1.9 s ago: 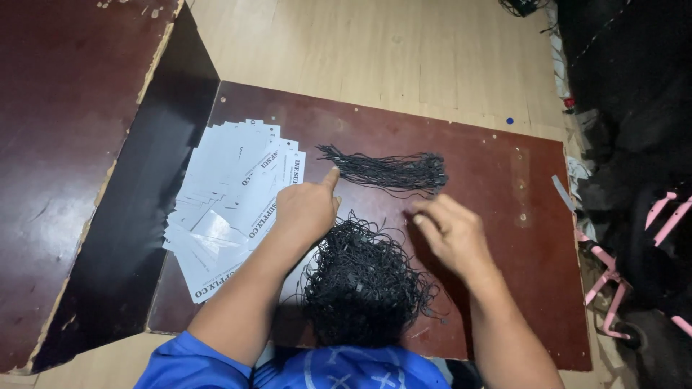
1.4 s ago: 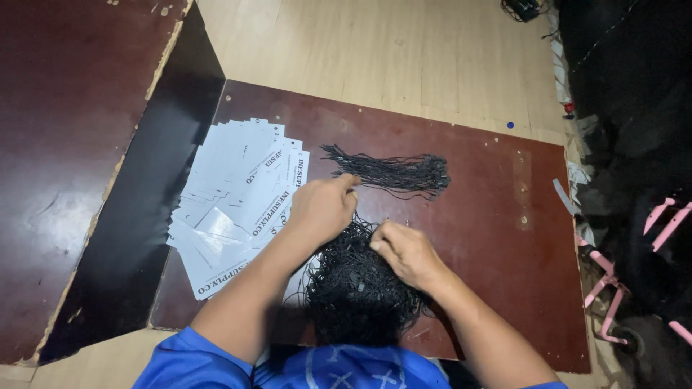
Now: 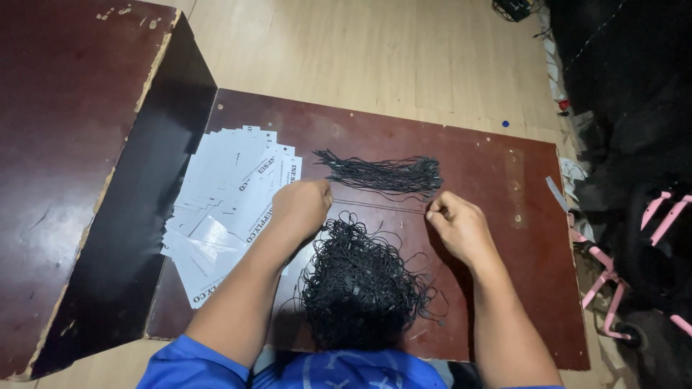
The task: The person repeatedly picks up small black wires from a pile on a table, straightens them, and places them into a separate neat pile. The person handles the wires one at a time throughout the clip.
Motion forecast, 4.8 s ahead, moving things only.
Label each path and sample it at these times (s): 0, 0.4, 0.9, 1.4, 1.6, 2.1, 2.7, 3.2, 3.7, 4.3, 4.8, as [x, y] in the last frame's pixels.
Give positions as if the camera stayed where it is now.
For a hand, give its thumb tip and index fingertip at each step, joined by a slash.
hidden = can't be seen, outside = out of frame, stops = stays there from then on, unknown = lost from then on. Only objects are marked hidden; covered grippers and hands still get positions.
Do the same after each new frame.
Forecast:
thin black wire: [378, 205] [382, 212] [387, 214] [387, 216] [384, 202] [376, 203] [377, 203] [379, 202] [380, 195] stops
left hand: [327, 197]/[326, 200] [339, 201]/[338, 203] [351, 199]/[352, 197] [351, 196]/[351, 196] [337, 192]/[338, 193] [317, 189]/[320, 183] [324, 211]/[327, 200] [324, 215]/[325, 197] [329, 212]/[327, 190] [330, 211]/[327, 187] [359, 214]/[369, 201]
right hand: [431, 219]/[435, 215] [434, 214]/[425, 201] [434, 215]/[426, 200] [428, 218]/[418, 200] [434, 219]/[432, 210] [438, 210]/[438, 202] [430, 225]/[424, 212] [433, 225]/[427, 211] [434, 221]/[432, 206] [433, 221]/[432, 205] [430, 215]/[426, 199]

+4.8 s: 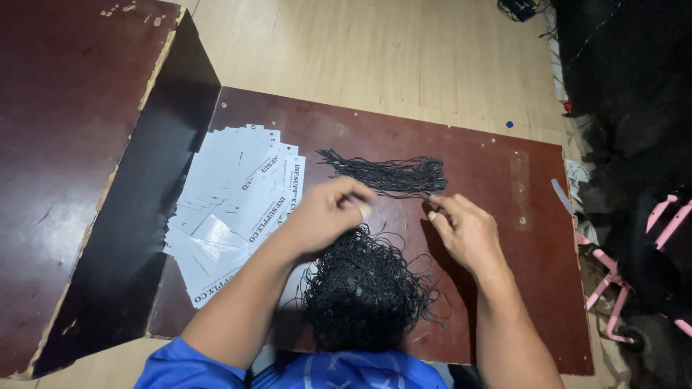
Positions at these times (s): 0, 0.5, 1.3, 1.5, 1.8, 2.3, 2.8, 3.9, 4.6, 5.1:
thin black wire: hidden hidden hidden hidden hidden hidden hidden [402, 221] [388, 231] [420, 225]
left hand: [363, 215]/[374, 202] [343, 327]/[377, 352] [375, 257]/[378, 288] [361, 242]/[366, 276] [338, 225]/[341, 225] [332, 223]/[333, 225] [387, 232]/[388, 241] [387, 227]/[389, 230] [360, 252]/[360, 255] [385, 250]/[389, 252]
right hand: [434, 216]/[430, 200] [440, 208]/[436, 198] [433, 207]/[428, 197] [428, 211]/[423, 199] [420, 216]/[415, 204] [412, 220]/[405, 209] [393, 233]/[391, 227] [415, 218]/[416, 213] [410, 230]/[404, 230] [460, 212]/[449, 207]

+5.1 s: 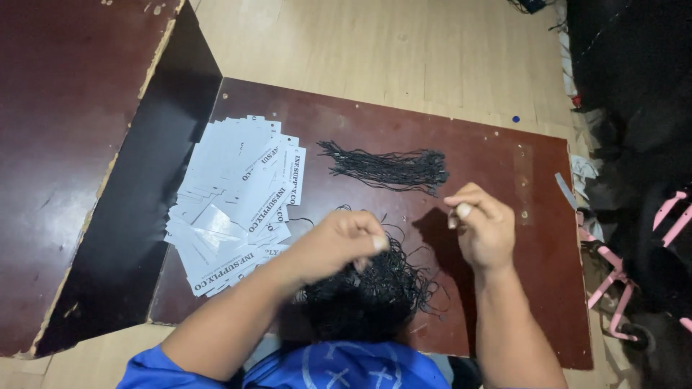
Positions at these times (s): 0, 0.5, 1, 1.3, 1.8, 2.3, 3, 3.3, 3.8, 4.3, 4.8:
thin black wire: [417, 218] [386, 200] [384, 201] [379, 199] [384, 198] [384, 189] [385, 185] [385, 185] hidden hidden hidden
left hand: [382, 243]/[386, 245] [337, 187]/[341, 181] [340, 206]/[333, 203] [319, 184]/[323, 184] [338, 209]/[336, 191] [341, 204]/[335, 183] [346, 202]/[335, 178] [346, 198]/[336, 174] [346, 197]/[350, 193] [370, 218]/[383, 212] [371, 230]/[377, 234]
right hand: [459, 206]/[448, 201] [442, 211]/[440, 198] [440, 223]/[435, 213] [438, 224]/[443, 224] [434, 228]/[432, 211] [432, 224]/[434, 203] [432, 224]/[435, 202] [433, 221]/[435, 197] [375, 252]/[366, 249] [367, 258]/[365, 262] [478, 188]/[473, 183]

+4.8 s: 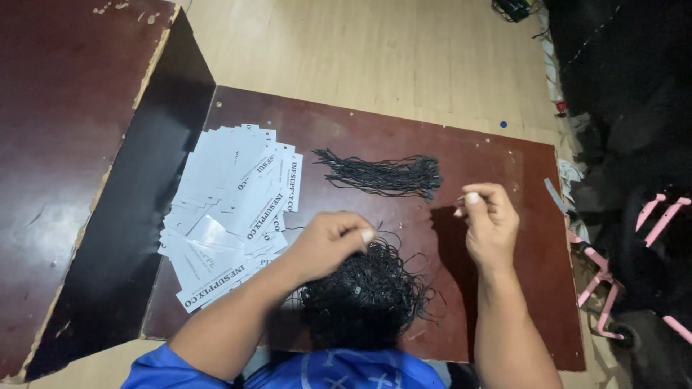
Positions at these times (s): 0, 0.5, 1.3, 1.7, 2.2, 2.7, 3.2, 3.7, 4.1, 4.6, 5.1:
thin black wire: [416, 219] [381, 206] [380, 205] [383, 197] [384, 195] hidden hidden hidden hidden hidden hidden
thin black wire: hidden hidden hidden hidden hidden hidden [397, 258] [381, 206] [383, 203] [381, 197] [383, 197]
left hand: [370, 237]/[376, 240] [327, 195]/[327, 189] [332, 217]/[330, 204] [336, 200]/[338, 191] [331, 194]/[336, 188] [349, 208]/[354, 205] [384, 270]/[398, 261] [331, 207]/[327, 207] [327, 198]/[327, 201] [318, 198]/[321, 202] [333, 213]/[338, 200]
right hand: [473, 194]/[468, 188] [445, 212]/[440, 201] [429, 232]/[427, 213] [431, 226]/[432, 206] [411, 230]/[407, 224] [355, 291]/[373, 291] [406, 244]/[410, 244] [433, 218]/[433, 210] [436, 216]/[436, 209] [444, 221]/[441, 213] [435, 228]/[430, 214]

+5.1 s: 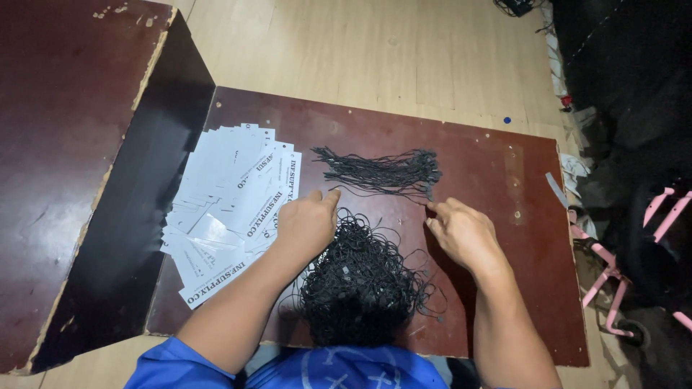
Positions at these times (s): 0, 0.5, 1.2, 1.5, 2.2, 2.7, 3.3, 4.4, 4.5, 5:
thin black wire: hidden hidden hidden hidden hidden hidden hidden hidden [384, 230] [382, 191]
left hand: [331, 210]/[335, 197] [330, 206]/[333, 196] [364, 193]/[348, 151] [356, 203]/[349, 152] [354, 197]/[350, 151] [350, 179]/[346, 157] [345, 174]/[343, 158] [378, 221]/[394, 212] [385, 245]/[393, 239] [339, 190]/[333, 190]
right hand: [433, 223]/[428, 209] [431, 221]/[428, 203] [402, 207]/[415, 148] [400, 205]/[406, 157] [398, 209]/[404, 159] [404, 209]/[407, 162] [407, 191]/[408, 161] [377, 239]/[372, 233] [389, 227]/[386, 222] [436, 200]/[438, 194]

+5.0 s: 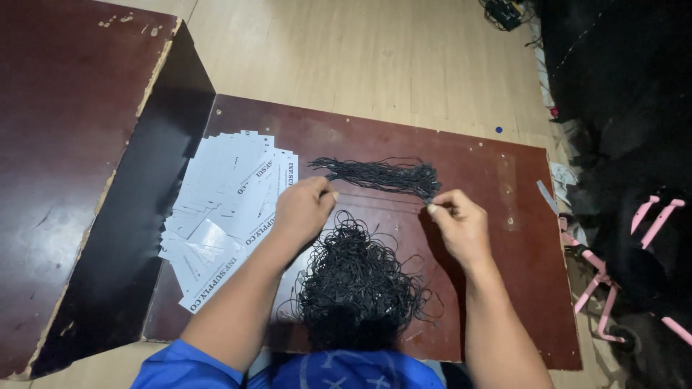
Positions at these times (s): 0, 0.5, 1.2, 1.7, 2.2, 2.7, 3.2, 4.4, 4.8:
left hand: [338, 196]/[332, 197] [336, 198]/[330, 198] [327, 205]/[336, 201] [323, 198]/[326, 193] [328, 197]/[329, 191] [329, 202]/[337, 197] [328, 204]/[332, 200] [335, 206]/[333, 203] [335, 206]/[332, 200]
right hand: [433, 207]/[435, 201] [421, 214]/[421, 208] [432, 221]/[427, 213] [435, 219]/[432, 210] [432, 222]/[426, 212] [431, 224]/[426, 215] [427, 227]/[426, 222] [422, 224]/[415, 212] [422, 222]/[416, 207]

